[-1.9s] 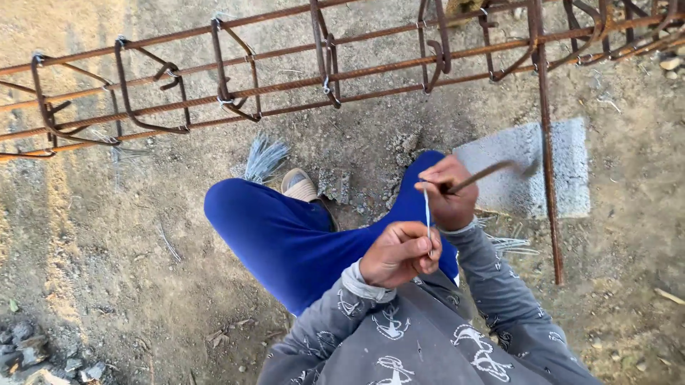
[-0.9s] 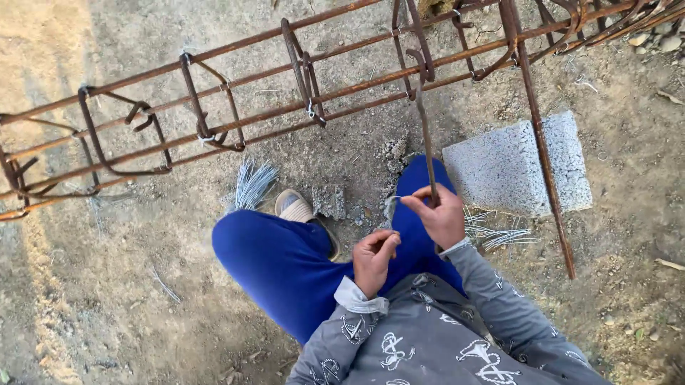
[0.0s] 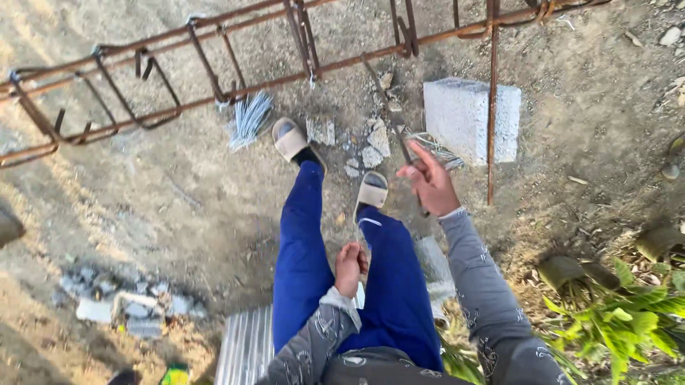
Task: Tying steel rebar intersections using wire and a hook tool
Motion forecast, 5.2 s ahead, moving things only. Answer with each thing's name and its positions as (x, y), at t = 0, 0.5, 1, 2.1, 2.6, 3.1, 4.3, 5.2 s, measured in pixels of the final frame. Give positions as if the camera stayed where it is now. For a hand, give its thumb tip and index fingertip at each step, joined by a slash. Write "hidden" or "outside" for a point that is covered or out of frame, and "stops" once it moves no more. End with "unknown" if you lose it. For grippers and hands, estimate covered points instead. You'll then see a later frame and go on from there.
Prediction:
steel hook tool with loop handle: (398, 134) (446, 234) (501, 138) (494, 128) (487, 144) (480, 156) (444, 167) (461, 153)
short silver tie wire: (366, 222) (378, 161) (390, 94) (396, 95) (394, 106) hidden hidden hidden
left hand: (354, 243)/(360, 253) (362, 155)/(369, 162) (387, 116)/(394, 121) (390, 101)/(396, 108) (400, 121)/(409, 128) (408, 96)/(411, 106) (425, 97)/(427, 104) (412, 95)/(417, 95)
right hand: (410, 170)/(412, 141) (469, 276)/(459, 277) (552, 196)/(530, 200) (548, 165)/(522, 169) (546, 186)/(524, 191) (534, 189)/(519, 195) (458, 213)/(455, 219) (487, 199)/(498, 190)

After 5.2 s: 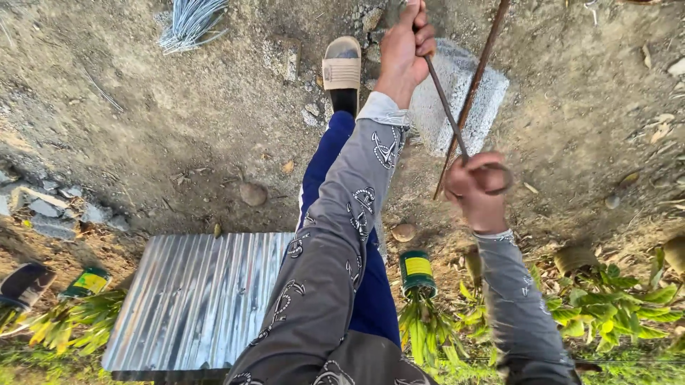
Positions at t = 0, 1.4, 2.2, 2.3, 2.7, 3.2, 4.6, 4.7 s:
steel hook tool with loop handle: (445, 107) (434, 108) (433, 106) (437, 110) (451, 101) (468, 82) (349, 215) (331, 219)
left hand: (413, 3)/(420, 5) (398, 13)/(416, 21) (405, 15)/(420, 20) (409, 16)/(423, 21) (425, 7)/(446, 8) outside (317, 151)/(321, 146) (303, 169)/(301, 160)
right hand: (453, 172)/(469, 167) (488, 180)/(529, 137) (442, 206)/(450, 154) (501, 196)/(499, 148) (452, 177)/(461, 175) (503, 130)/(505, 129) (371, 285)/(361, 269) (352, 275)/(350, 232)

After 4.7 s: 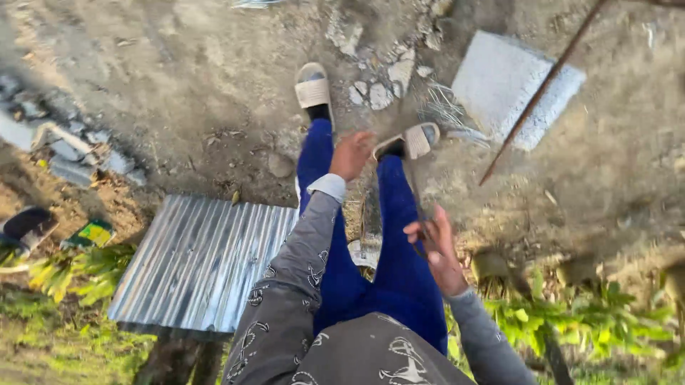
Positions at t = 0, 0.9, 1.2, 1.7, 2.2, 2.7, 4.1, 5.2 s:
steel hook tool with loop handle: (415, 198) (400, 181) (406, 190) (413, 212) (420, 155) (417, 129) (343, 150) (569, 160)
short silver tie wire: hidden hidden (421, 132) (421, 136) (400, 186) (366, 189) (357, 183) hidden
left hand: (372, 149)/(370, 140) (400, 127)/(408, 122) (407, 127)/(407, 123) (424, 141)/(425, 132) (390, 194)/(400, 180) (353, 196)/(366, 185) (338, 188)/(333, 197) (480, 164)/(473, 177)
right hand: (434, 256)/(431, 214) (381, 205)/(376, 201) (385, 211)/(383, 205) (401, 239)/(400, 233) (395, 191)/(402, 188) (385, 185)/(381, 182) (380, 192)/(387, 190) (547, 195)/(571, 178)

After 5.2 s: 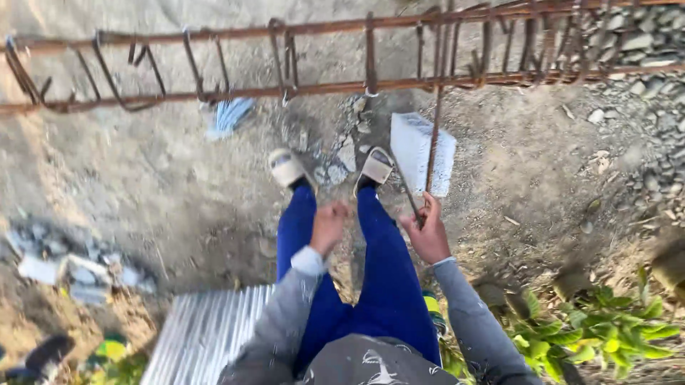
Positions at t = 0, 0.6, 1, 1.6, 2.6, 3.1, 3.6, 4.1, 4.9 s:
steel hook tool with loop handle: (407, 190) (420, 204) (381, 141) (331, 162) (349, 161) (337, 169) (338, 165) (353, 166) (363, 174)
short silver tie wire: hidden (359, 109) (341, 108) (347, 111) (342, 110) (334, 106) (335, 112) (341, 103) (353, 110)
left hand: (344, 209)/(346, 222) (344, 113)/(346, 126) (320, 119)/(321, 127) (323, 118)/(329, 120) (317, 112)/(324, 109) (314, 113)/(323, 109) (315, 110)/(320, 112) (326, 109)/(329, 123) (348, 117)/(351, 131)
right hand: (400, 221)/(417, 204) (468, 217)/(435, 217) (436, 159)/(410, 164) (377, 184)/(351, 178) (388, 182)/(366, 172) (351, 217)/(350, 213) (342, 204)/(344, 201) (380, 195)/(362, 182) (410, 201)/(384, 184)

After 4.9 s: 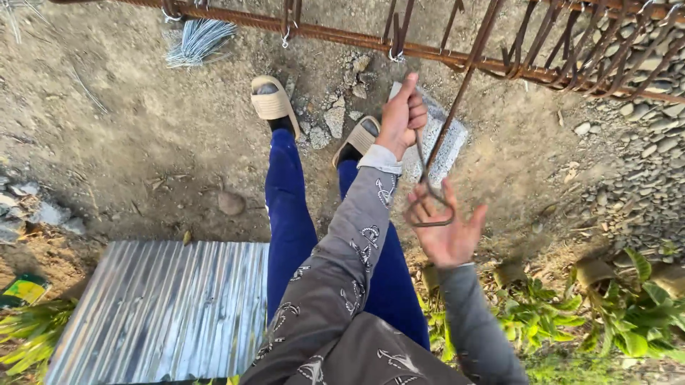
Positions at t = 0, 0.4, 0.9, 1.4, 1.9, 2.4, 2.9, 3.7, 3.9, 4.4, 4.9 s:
steel hook tool with loop handle: (421, 153) (447, 143) (435, 131) (439, 152) (509, 123) (524, 138) (480, 159) (479, 208) (490, 205) (474, 153) (469, 154)
short silver tie wire: (398, 59) (416, 50) (432, 47) stops
left hand: (411, 75)/(409, 92) (435, 68)/(434, 84) (434, 55)/(445, 26) (430, 58)/(424, 33) (431, 65)/(418, 36) (432, 57)/(412, 32) (383, 208)/(374, 194) (357, 215)/(351, 208) (358, 215)/(354, 208) (365, 182)/(358, 174) (360, 162)/(359, 158)
right hand: (485, 203)/(450, 173) (437, 200)/(452, 200) (423, 196)/(427, 197) (440, 188)/(439, 166) (481, 185)/(478, 167) (487, 200)/(487, 188) (473, 196)/(461, 193) (455, 232)/(441, 235) (462, 225)/(455, 224) (453, 185)/(458, 183) (473, 190)/(472, 177)

